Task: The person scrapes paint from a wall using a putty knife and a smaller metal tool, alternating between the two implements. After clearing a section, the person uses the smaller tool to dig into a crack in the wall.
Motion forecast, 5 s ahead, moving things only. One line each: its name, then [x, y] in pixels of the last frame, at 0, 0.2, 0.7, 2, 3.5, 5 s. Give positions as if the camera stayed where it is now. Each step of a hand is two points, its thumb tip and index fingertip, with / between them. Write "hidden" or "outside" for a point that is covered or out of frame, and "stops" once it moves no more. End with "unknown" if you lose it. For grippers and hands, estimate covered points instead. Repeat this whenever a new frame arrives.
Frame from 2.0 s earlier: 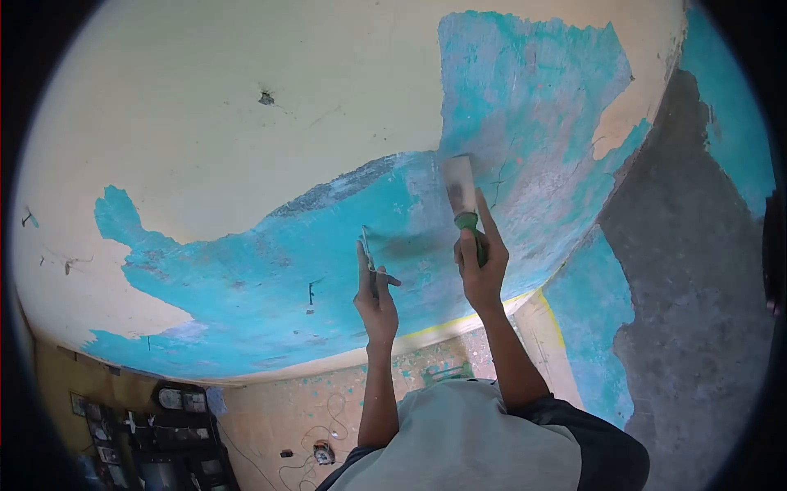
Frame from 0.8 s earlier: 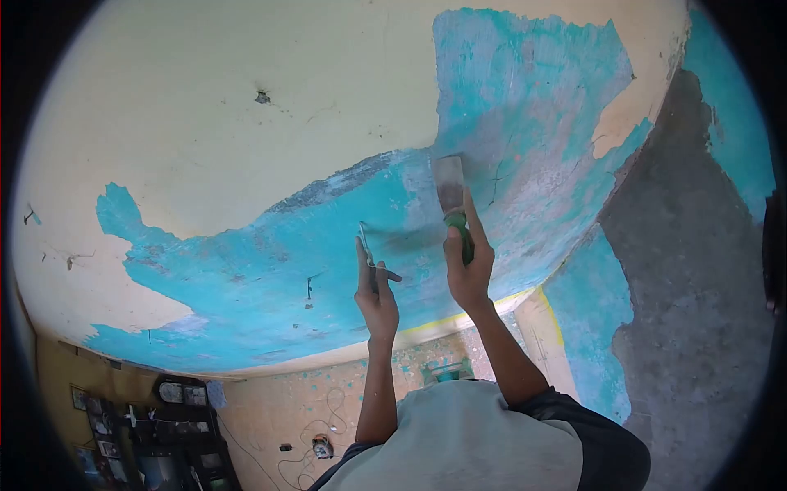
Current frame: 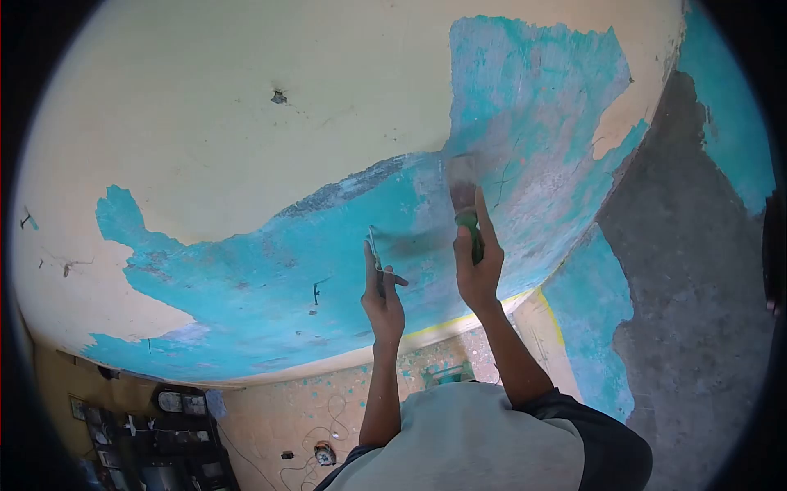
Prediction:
green-handled putty knife: [465, 210] [471, 194] [483, 148] [473, 193] [470, 210] [462, 227]
right hand: [466, 224]/[483, 185] [467, 214]/[483, 177] [476, 174]/[494, 137] [468, 210]/[484, 172] [467, 222]/[483, 185] [458, 239]/[474, 203]

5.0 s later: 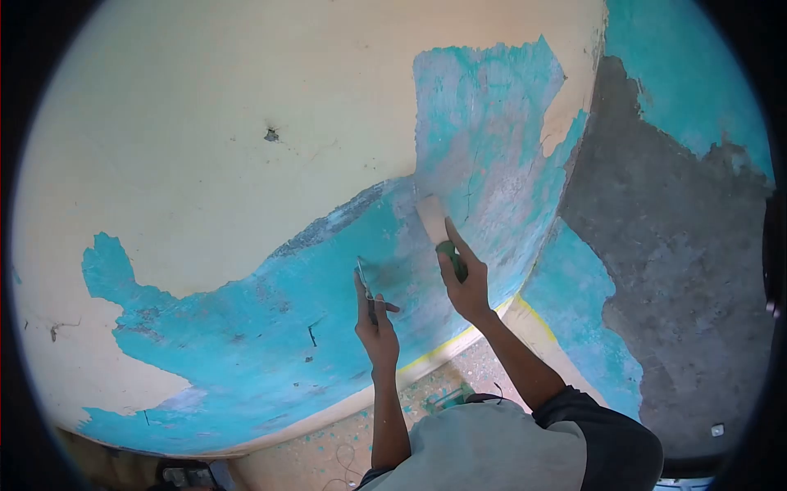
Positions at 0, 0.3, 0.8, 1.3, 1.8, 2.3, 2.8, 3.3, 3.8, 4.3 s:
green-handled putty knife: [443, 241] [453, 213] [446, 203] [446, 231] [439, 242] [438, 234] [441, 210] [447, 179] [443, 203] [443, 224]
right hand: [441, 252]/[449, 217] [450, 231]/[456, 195] [443, 221]/[455, 185] [445, 247]/[452, 212] [436, 256]/[444, 221] [434, 250]/[444, 216] [438, 226]/[451, 190] [442, 197]/[454, 161] [441, 214]/[452, 180] [440, 233]/[449, 199]

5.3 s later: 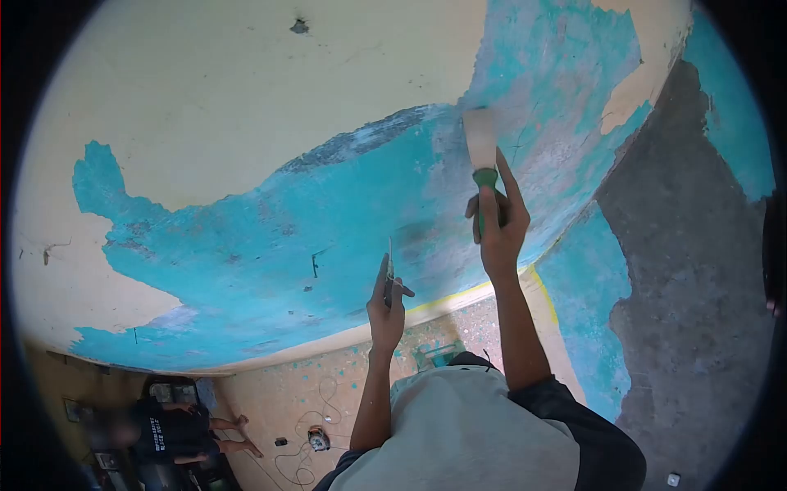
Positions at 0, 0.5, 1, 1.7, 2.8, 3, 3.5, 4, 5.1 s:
green-handled putty knife: [484, 171] [473, 166] [470, 181] [473, 180] [485, 155] [476, 178] [483, 159] [493, 143] [514, 265]
small dark-handled metal scraper: [391, 275] [382, 247] [385, 240] [384, 239] [381, 240] [383, 241] [383, 242] [383, 242] [473, 252]
left hand: [396, 283]/[384, 257] [397, 257]/[373, 229] [397, 252]/[371, 224] [395, 252]/[372, 224] [391, 252]/[369, 223] [392, 250]/[370, 223] [391, 251]/[370, 223] [394, 252]/[373, 224] [510, 268]/[504, 262]
right hand: [484, 189]/[496, 153] [477, 186]/[486, 147] [469, 193]/[482, 156] [472, 196]/[484, 159] [479, 171]/[495, 133] [470, 196]/[488, 160] [477, 178]/[493, 140] [491, 164]/[502, 126] [508, 290]/[536, 251]

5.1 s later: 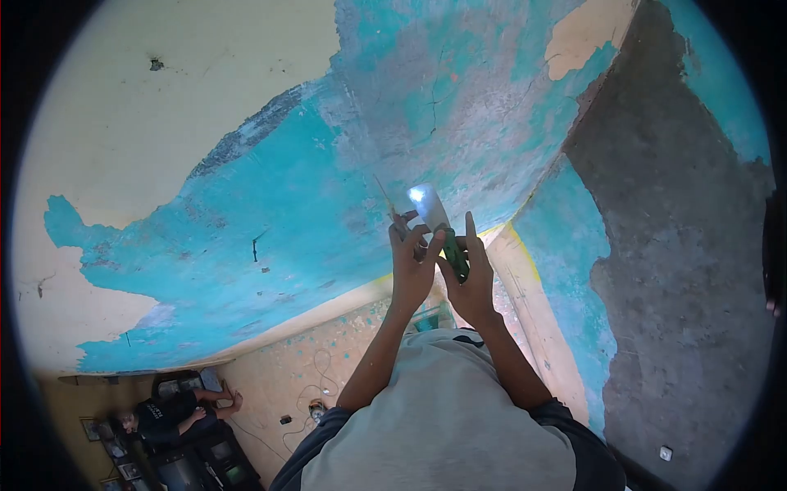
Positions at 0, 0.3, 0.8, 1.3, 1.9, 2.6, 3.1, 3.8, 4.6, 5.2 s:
green-handled putty knife: [444, 232] [430, 246] [443, 263] [371, 214] [380, 134] [377, 80] [377, 110] [370, 123] [374, 119] [369, 116]
small dark-handled metal scraper: [397, 221] [401, 217] [438, 216] [508, 104] [507, 31] [478, 99] [480, 108] [453, 150] [455, 153] [453, 163]
left hand: [439, 235]/[435, 228] [419, 234]/[431, 242] [439, 250]/[447, 248] [360, 212]/[377, 197] [383, 140]/[391, 131] [373, 95]/[396, 91] [369, 120]/[402, 118] [361, 129]/[391, 132] [361, 130]/[396, 135] [363, 133]/[394, 124]
right hand: [441, 259]/[467, 215] [469, 232]/[474, 201] [442, 220]/[434, 223] [507, 108]/[489, 101] [495, 36]/[517, 14] [474, 105]/[493, 84] [478, 115]/[494, 90] [453, 160]/[457, 135] [454, 166]/[457, 141] [451, 175]/[455, 151]

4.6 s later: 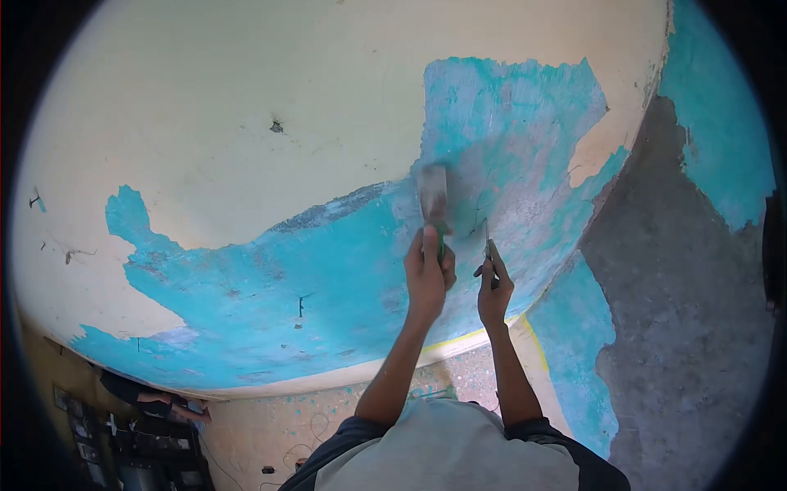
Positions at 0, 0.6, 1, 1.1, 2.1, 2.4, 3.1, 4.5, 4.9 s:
green-handled putty knife: [435, 221] [432, 218] [433, 215] [431, 217] [439, 236] [427, 214] [439, 216] [418, 225] [423, 223]
left hand: [426, 228]/[450, 235] [428, 232]/[449, 227] [425, 226]/[445, 223] [425, 230]/[444, 225] [434, 244]/[451, 242] [423, 227]/[441, 222] [433, 228]/[450, 223] [415, 233]/[430, 233] [418, 230]/[436, 227]
right hand: [486, 262]/[491, 241] [483, 269]/[488, 250] [481, 270]/[486, 250] [481, 269]/[487, 249] [482, 274]/[487, 253] stops

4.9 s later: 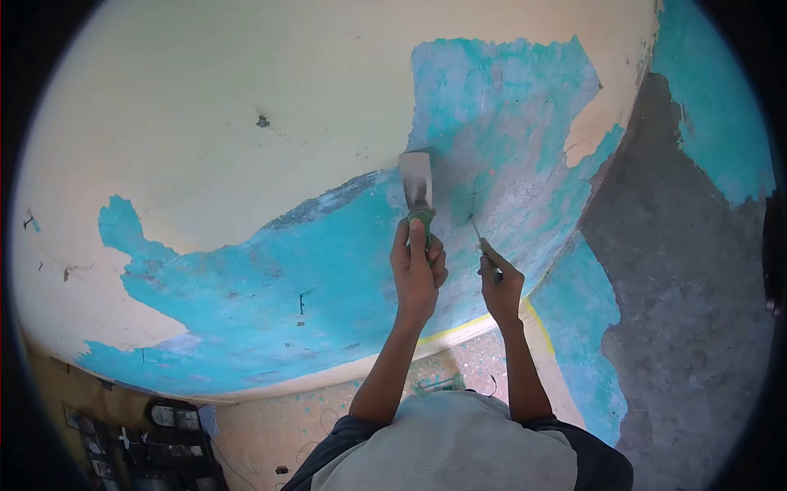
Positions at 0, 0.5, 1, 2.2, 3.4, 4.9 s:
green-handled putty knife: [419, 210] [436, 209] [435, 189] [432, 193] [400, 228] [366, 236]
small dark-handled metal scraper: [483, 247] [482, 242] [483, 244] [486, 250] [486, 241] [428, 168]
left hand: [415, 217]/[433, 213] [432, 217]/[447, 219] [434, 199]/[449, 204] [428, 200]/[441, 195] [400, 237]/[408, 231] [360, 241]/[365, 244]
right hand: [483, 260]/[485, 241] [484, 257]/[486, 236] [485, 258]/[485, 236] [486, 266]/[486, 246] [483, 250]/[484, 223] [428, 194]/[428, 154]

